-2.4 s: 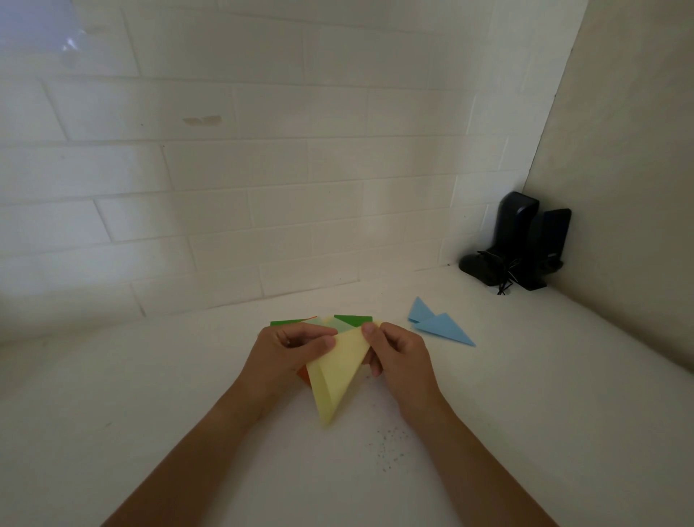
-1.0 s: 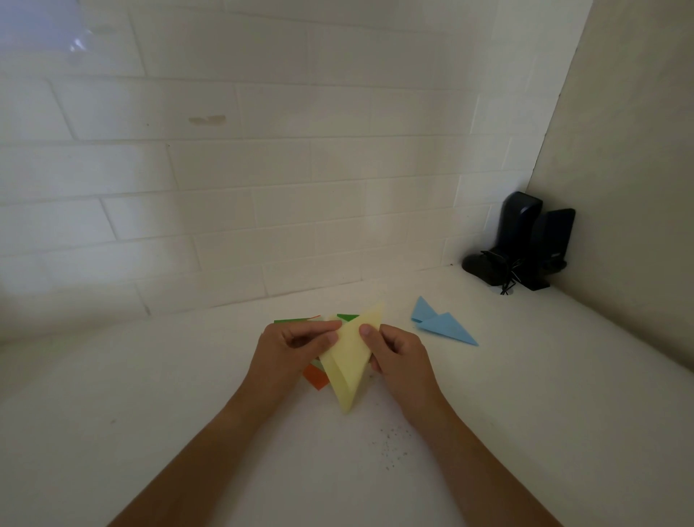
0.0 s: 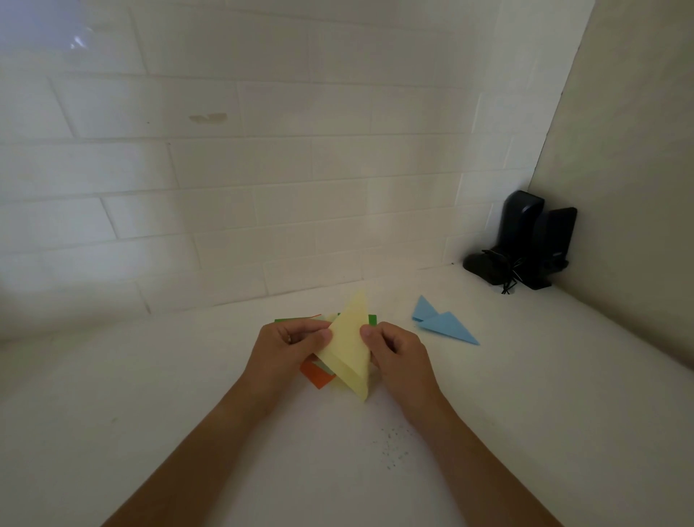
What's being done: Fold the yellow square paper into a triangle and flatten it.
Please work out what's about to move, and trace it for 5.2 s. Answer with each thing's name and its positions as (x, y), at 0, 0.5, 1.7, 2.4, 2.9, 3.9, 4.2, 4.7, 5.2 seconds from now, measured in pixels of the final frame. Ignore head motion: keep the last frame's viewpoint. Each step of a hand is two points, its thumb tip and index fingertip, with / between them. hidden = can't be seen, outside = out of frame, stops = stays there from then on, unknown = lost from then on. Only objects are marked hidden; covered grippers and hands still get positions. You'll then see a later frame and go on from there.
yellow folded paper: (349, 348) (346, 343) (333, 329) (339, 357) (341, 390) (344, 419) (341, 407) (335, 390) (339, 368)
left hand: (326, 334)/(332, 327) (335, 338)/(339, 342) (323, 327)/(328, 327) (334, 336)/(342, 341) (335, 335)/(334, 349) (341, 343)/(340, 353) (333, 336)/(334, 346) (338, 336)/(335, 348) (340, 343)/(342, 345)
right hand: (364, 325)/(377, 355) (356, 332)/(375, 359) (349, 337)/(368, 364) (354, 338)/(360, 359) (344, 352)/(354, 370) (343, 353)/(348, 368) (343, 351)/(345, 365) (345, 352)/(351, 366) (349, 345)/(351, 356)

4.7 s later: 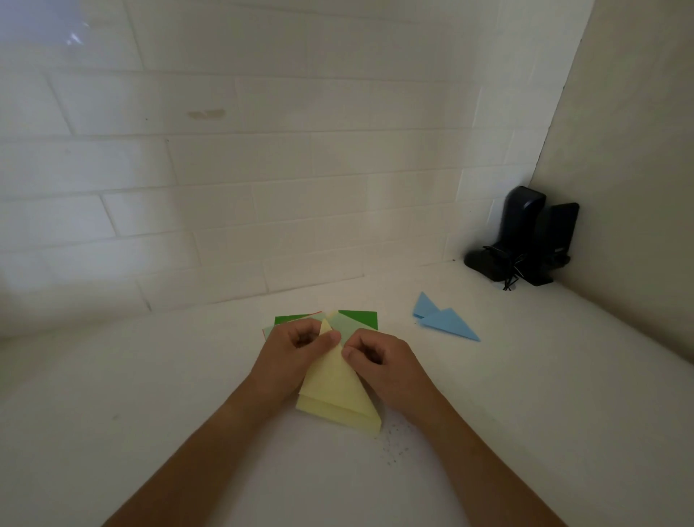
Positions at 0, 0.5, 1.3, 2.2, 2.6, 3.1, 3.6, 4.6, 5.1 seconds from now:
yellow folded paper: (335, 387) (339, 365) (324, 366) (336, 361) (347, 362) (345, 355) (349, 363) (346, 380) (335, 385)
left hand: (338, 333)/(335, 345) (340, 340)/(342, 342) (316, 322)/(286, 286) (331, 335)/(326, 337) (320, 324)/(320, 327) (320, 337)/(321, 326) (314, 324)/(325, 328) (328, 327)/(328, 331) (337, 332)/(335, 344)
right hand: (345, 348)/(351, 363) (350, 342)/(351, 353) (357, 349)/(352, 352) (348, 341)/(354, 328) (350, 341)/(352, 327) (359, 339)/(352, 327) (366, 336)/(348, 337) (347, 342)/(352, 358) (342, 347)/(352, 364)

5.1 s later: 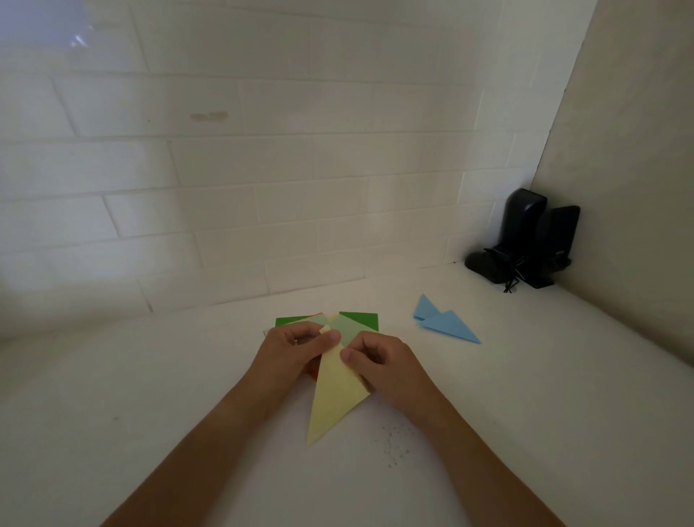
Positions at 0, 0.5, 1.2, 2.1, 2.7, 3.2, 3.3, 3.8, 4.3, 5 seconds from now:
yellow folded paper: (336, 387) (335, 397) (325, 383) (332, 382) (350, 399) (349, 402) (350, 403) (344, 400) (336, 391) (345, 386)
left hand: (338, 333)/(336, 346) (339, 334)/(340, 353) (338, 329)/(320, 357) (342, 333)/(331, 356) (339, 340)/(332, 340) (343, 344)/(346, 349) (344, 345)/(346, 350) (333, 338)/(337, 352) (327, 328)/(323, 351) (326, 342)/(342, 334)
right hand: (343, 348)/(353, 365) (340, 350)/(348, 365) (340, 352)/(352, 370) (342, 347)/(351, 363) (353, 344)/(357, 354) (353, 346)/(353, 353) (353, 347)/(353, 354) (347, 352)/(349, 360) (336, 359)/(346, 342) (366, 341)/(359, 339)

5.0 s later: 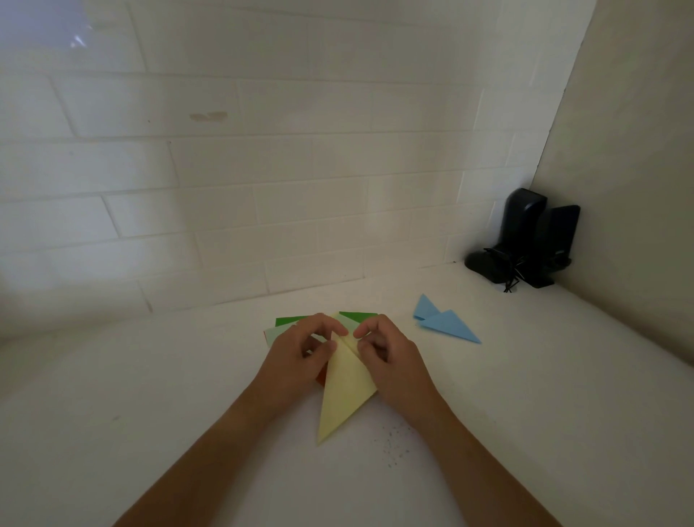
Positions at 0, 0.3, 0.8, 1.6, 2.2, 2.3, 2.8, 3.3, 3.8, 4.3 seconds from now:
yellow folded paper: (345, 386) (350, 391) (355, 392) (363, 396) (363, 380) (362, 380) (363, 388) (361, 383) (361, 381) (364, 364)
left hand: (326, 342)/(342, 334) (326, 342)/(333, 346) (321, 342)/(328, 342) (325, 346)/(333, 347) (323, 340)/(330, 347) (321, 335)/(326, 350) (317, 344)/(323, 339) (322, 348)/(327, 341) (316, 341)/(331, 349) (322, 338)/(332, 335)
right hand: (366, 341)/(359, 339) (366, 344)/(354, 343) (359, 345)/(344, 343) (355, 343)/(337, 345) (391, 311)/(336, 340) (390, 310)/(336, 340) (350, 338)/(344, 343) (349, 347)/(348, 351) (351, 347)/(349, 350) (391, 309)/(351, 337)

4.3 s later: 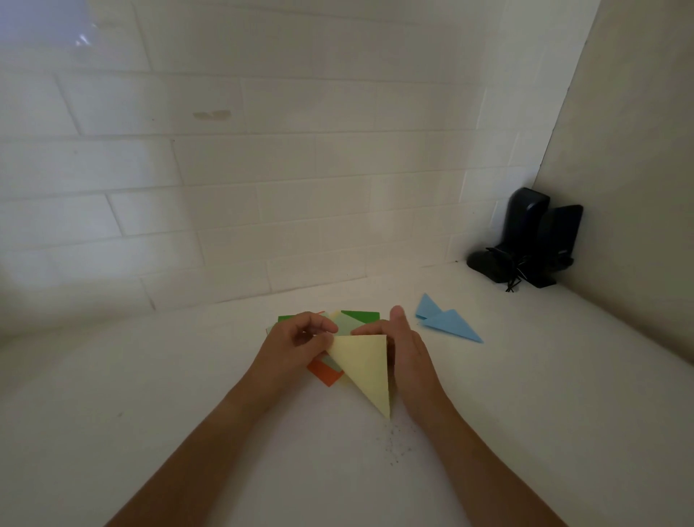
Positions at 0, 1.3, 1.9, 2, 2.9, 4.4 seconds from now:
yellow folded paper: (365, 363) (335, 378) (336, 366) (339, 381) stops
left hand: (325, 337)/(334, 334) (345, 333)/(345, 333) (341, 337)/(340, 342) (348, 349)/(347, 353) (347, 341)/(346, 350) (343, 343)/(343, 348)
right hand: (394, 308)/(353, 335) (348, 341)/(353, 360) (355, 336)/(357, 341) (360, 334)/(362, 339) (356, 337)/(357, 346) (354, 335)/(354, 345)

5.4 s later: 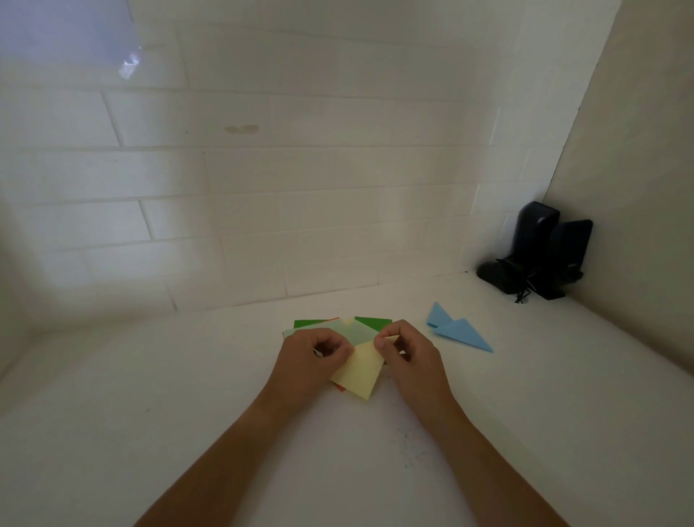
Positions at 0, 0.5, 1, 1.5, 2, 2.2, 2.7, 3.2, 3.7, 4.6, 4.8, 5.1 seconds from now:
yellow folded paper: (359, 367) (355, 373) (356, 362) (361, 351) (370, 377) (368, 399) (373, 411) (368, 401) (364, 390) (347, 375) (347, 374) (347, 369)
left hand: (347, 346)/(349, 353) (346, 352)/(349, 352) (335, 339)/(334, 344) (334, 336)/(326, 344) (343, 337)/(346, 346) (351, 341)/(348, 352) (351, 354)/(343, 362) (349, 344)/(348, 354) (350, 339)/(346, 355) (347, 340)/(350, 342) (346, 339)/(349, 343) (342, 335)/(345, 337)
right hand: (381, 340)/(379, 345) (368, 349)/(365, 352) (377, 345)/(373, 348) (378, 337)/(389, 320) (378, 339)/(378, 353) (365, 353)/(366, 365) (362, 356)/(363, 363) (363, 352)/(364, 361) (363, 349)/(365, 358) (364, 348)/(367, 360) stops

